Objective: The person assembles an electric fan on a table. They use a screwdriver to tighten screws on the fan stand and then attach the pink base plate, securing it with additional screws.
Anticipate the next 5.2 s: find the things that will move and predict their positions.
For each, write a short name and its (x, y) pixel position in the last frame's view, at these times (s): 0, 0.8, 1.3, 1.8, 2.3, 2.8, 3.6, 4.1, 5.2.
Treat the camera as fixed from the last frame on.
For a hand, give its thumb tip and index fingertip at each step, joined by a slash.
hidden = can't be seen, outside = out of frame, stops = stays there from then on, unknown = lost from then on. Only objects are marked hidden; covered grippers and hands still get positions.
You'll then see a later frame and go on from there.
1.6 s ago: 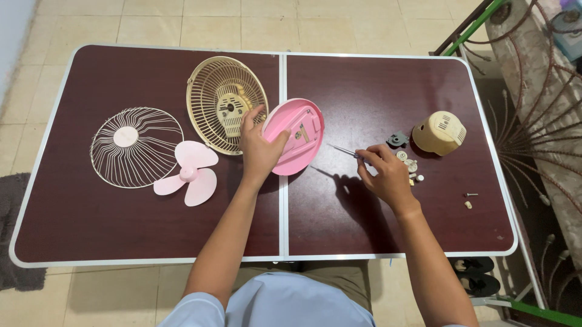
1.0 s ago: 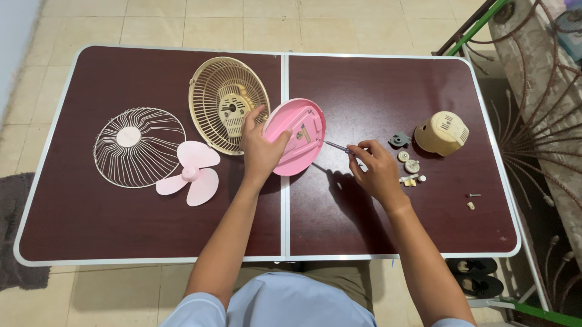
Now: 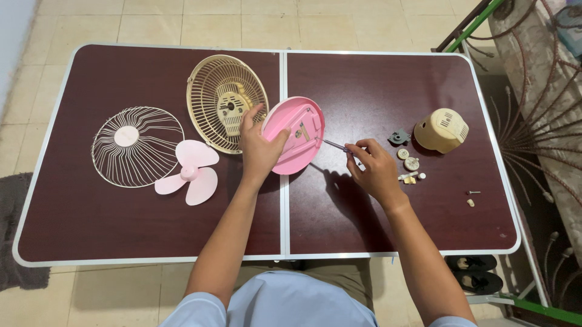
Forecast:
blue-handled screwdriver: (349, 151) (347, 152) (343, 155) (342, 152) (337, 146) (337, 146) (341, 156) (358, 168) (358, 168)
small metal screw: hidden hidden hidden hidden (302, 163) (302, 163) (302, 163) (301, 166) (319, 137)
right hand: (348, 154)/(347, 147) (346, 155)/(344, 147) (344, 162)/(334, 145) (339, 158)/(332, 141) (324, 137)/(322, 125) (324, 138)/(322, 134) (333, 151)/(333, 144) (302, 166)/(307, 163) (317, 139)/(322, 137)

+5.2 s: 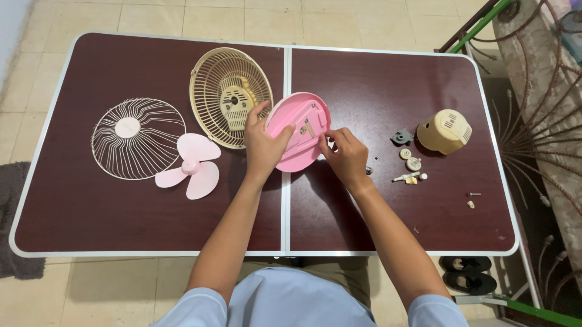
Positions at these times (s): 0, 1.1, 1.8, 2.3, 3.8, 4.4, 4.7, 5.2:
blue-handled screwdriver: (366, 169) (345, 160) (351, 156) (347, 150) stops
right hand: (320, 136)/(326, 135) (324, 153)/(321, 137) (343, 155)/(342, 149) (335, 146)/(326, 133) stops

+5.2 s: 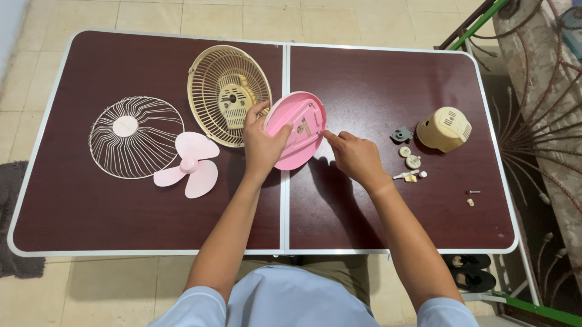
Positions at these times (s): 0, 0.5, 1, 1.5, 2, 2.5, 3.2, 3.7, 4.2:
right hand: (334, 143)/(324, 131) (332, 143)/(324, 129) (330, 143)/(324, 130) (331, 142)/(326, 132) (331, 141)/(326, 131) (331, 140)/(327, 130) (333, 134)/(328, 124) (327, 130)/(325, 124) (337, 134)/(331, 128)

